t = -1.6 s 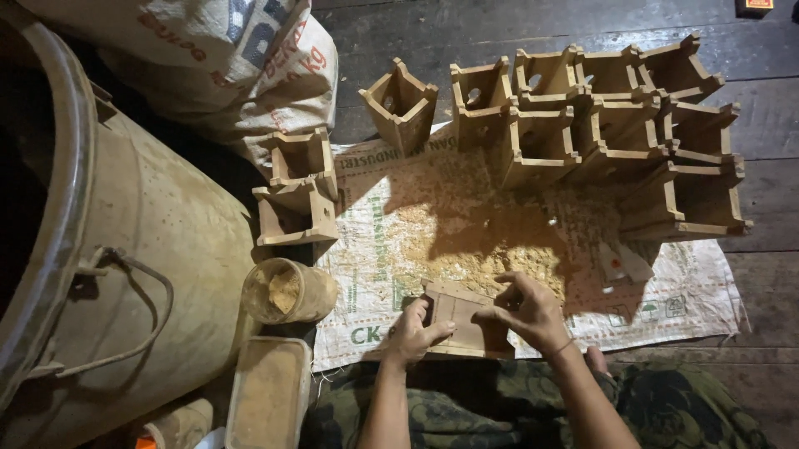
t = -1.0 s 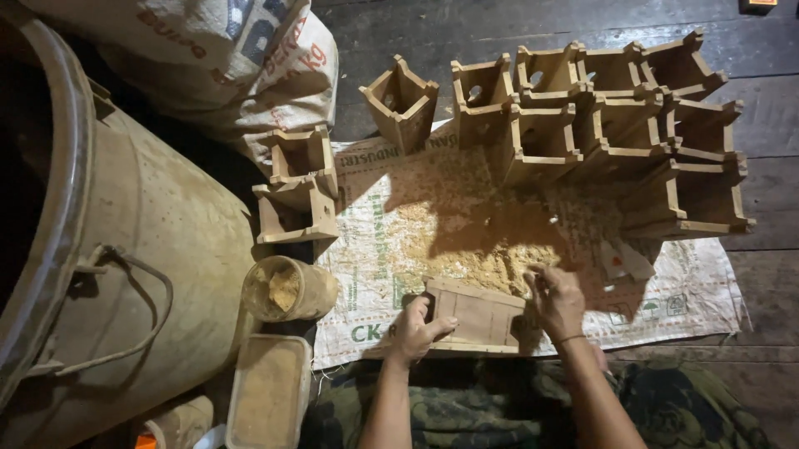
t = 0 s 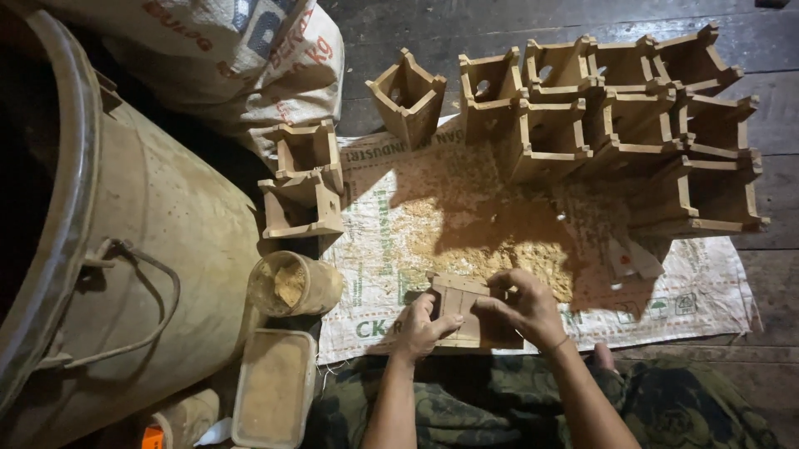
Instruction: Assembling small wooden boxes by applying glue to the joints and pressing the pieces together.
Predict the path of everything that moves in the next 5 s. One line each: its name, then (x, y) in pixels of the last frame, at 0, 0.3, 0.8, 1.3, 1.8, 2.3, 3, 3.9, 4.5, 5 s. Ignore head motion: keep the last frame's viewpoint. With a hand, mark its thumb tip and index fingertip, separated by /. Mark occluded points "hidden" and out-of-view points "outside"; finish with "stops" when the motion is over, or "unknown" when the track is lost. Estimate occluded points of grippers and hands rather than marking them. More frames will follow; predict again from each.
left hand: (458, 317)/(444, 311) (457, 321)/(444, 314) (452, 319)/(435, 310) (456, 320)/(429, 303) (470, 318)/(455, 297) (466, 327)/(446, 313) (471, 328)/(451, 312) (472, 324)/(452, 295) (458, 334)/(454, 313) (471, 324)/(454, 313)
right hand: (481, 303)/(489, 284) (492, 290)/(494, 275) (533, 272)/(537, 266) (547, 285)/(543, 270) (539, 294)/(541, 294) (475, 296)/(483, 284) (479, 296)/(484, 277) (529, 279)/(531, 283) (454, 322)/(453, 289) (471, 321)/(479, 285)

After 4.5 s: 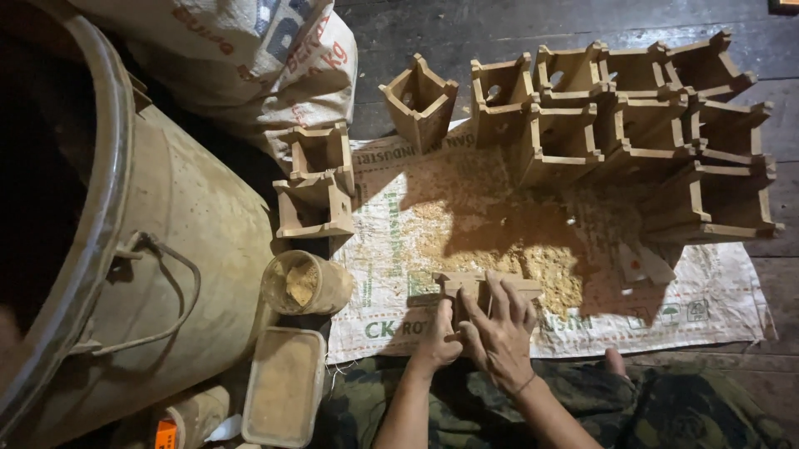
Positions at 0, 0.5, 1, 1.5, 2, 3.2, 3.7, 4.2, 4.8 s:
left hand: (467, 335)/(463, 314) (480, 325)/(462, 315) (467, 328)/(446, 295) (486, 347)/(462, 309) (480, 337)/(455, 306) (482, 333)/(467, 310) (462, 336)/(463, 315) (459, 338)/(462, 316) (474, 332)/(463, 317)
right hand: (464, 322)/(463, 289) (480, 321)/(488, 286) (457, 316)/(455, 288) (563, 305)/(568, 295) (535, 281)/(539, 289) (478, 317)/(476, 296) (474, 320)/(470, 294) (468, 319)/(469, 285) (482, 313)/(481, 285)

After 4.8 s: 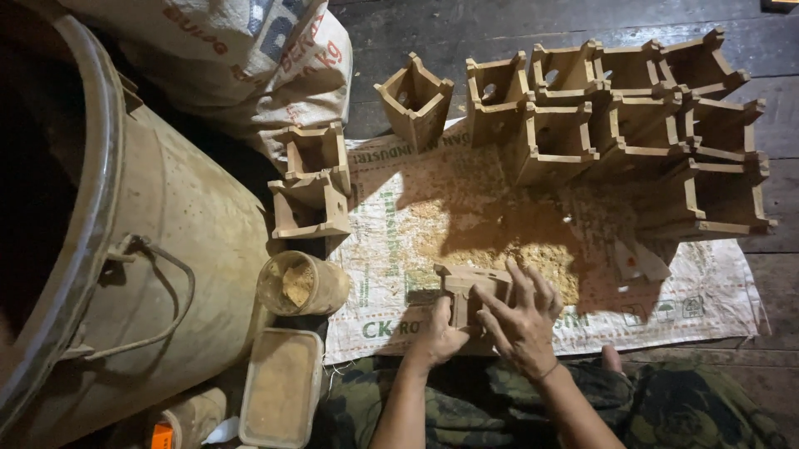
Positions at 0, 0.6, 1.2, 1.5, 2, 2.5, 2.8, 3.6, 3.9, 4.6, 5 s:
left hand: (472, 331)/(461, 316) (470, 330)/(461, 317) (481, 330)/(443, 296) (474, 336)/(451, 302) (484, 336)/(461, 299) (479, 334)/(456, 300) (480, 333)/(459, 299) (481, 334)/(460, 301) (473, 334)/(450, 303) (484, 334)/(462, 307) (489, 335)/(464, 305)
right hand: (479, 312)/(478, 284) (482, 313)/(482, 284) (545, 300)/(561, 282) (544, 288)/(548, 291) (505, 283)/(505, 280) (545, 275)/(547, 274) (554, 308)/(558, 303) (516, 280)/(524, 273) (553, 292)/(557, 285) (495, 292)/(504, 279) (509, 267)/(509, 269)

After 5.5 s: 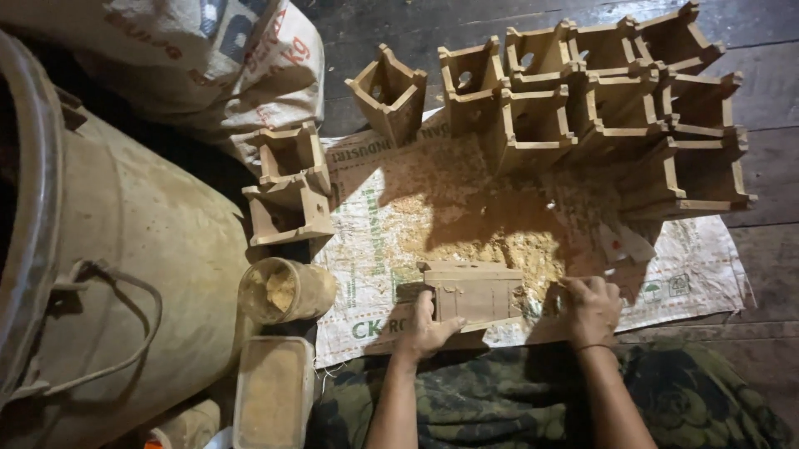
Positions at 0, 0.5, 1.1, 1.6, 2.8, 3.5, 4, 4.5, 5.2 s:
left hand: (460, 323)/(439, 294) (467, 326)/(444, 296) (458, 319)/(446, 304) (461, 317)/(446, 303) (464, 317)/(448, 301) (460, 323)/(440, 301) (457, 324)/(442, 304) (461, 318)/(446, 296) (445, 331)/(446, 299)
right hand: (564, 294)/(563, 284) (535, 274)/(534, 272) (459, 305)/(462, 276) (465, 306)/(466, 289) (481, 303)/(480, 275) (542, 294)/(548, 290) (467, 281)/(464, 282) (472, 303)/(459, 285) (454, 302)/(449, 278)

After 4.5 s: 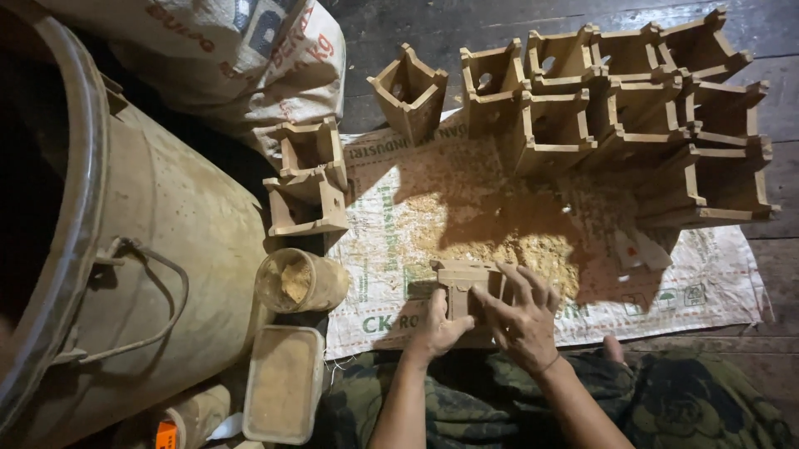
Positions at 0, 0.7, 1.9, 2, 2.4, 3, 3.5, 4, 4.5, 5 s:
left hand: (474, 318)/(459, 296) (456, 331)/(459, 299) (471, 324)/(451, 304) (473, 322)/(453, 305) (477, 323)/(450, 298) (472, 322)/(452, 301) (480, 321)/(457, 300) (478, 317)/(445, 287) (473, 320)/(449, 297) (479, 319)/(457, 299)
right hand: (486, 303)/(475, 285) (469, 301)/(465, 277) (516, 283)/(528, 275) (525, 272)/(526, 272) (560, 267)/(565, 263) (545, 277)/(549, 277) (506, 276)/(509, 258) (534, 296)/(536, 281) (528, 278)/(527, 275) (518, 263)/(518, 261)

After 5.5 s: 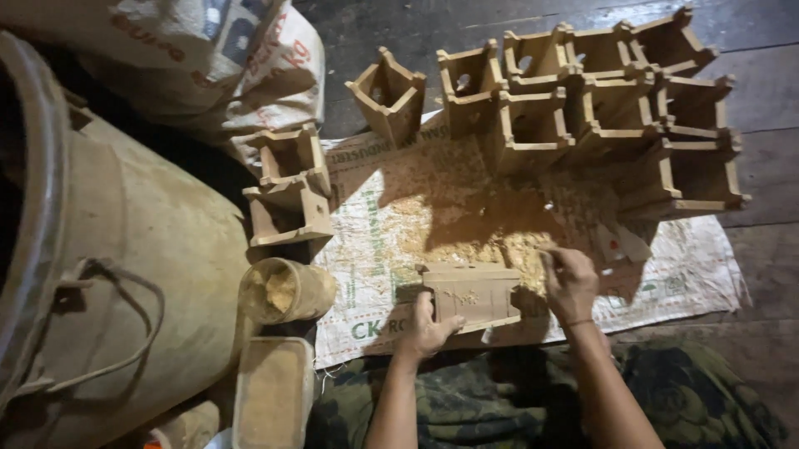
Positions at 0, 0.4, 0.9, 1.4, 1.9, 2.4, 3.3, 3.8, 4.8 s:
small white glue bottle: (609, 243) (622, 247) (612, 249) (601, 251) (500, 288) (444, 304) (435, 305) (430, 304) (437, 302)
left hand: (462, 322)/(439, 299) (448, 304)/(437, 305) (441, 297)/(428, 282) (438, 302)/(439, 304) (426, 300)/(426, 284) (420, 298)/(450, 287) (418, 300)/(446, 300) (423, 303)/(443, 299) (415, 301)/(446, 294)
right hand: (543, 253)/(545, 256) (625, 264)/(628, 267) (608, 252)/(614, 242) (600, 263)/(599, 242) (494, 300)/(501, 279) (452, 306)/(452, 291) (443, 313)/(438, 295) (450, 308)/(436, 296) (447, 307)/(440, 296)

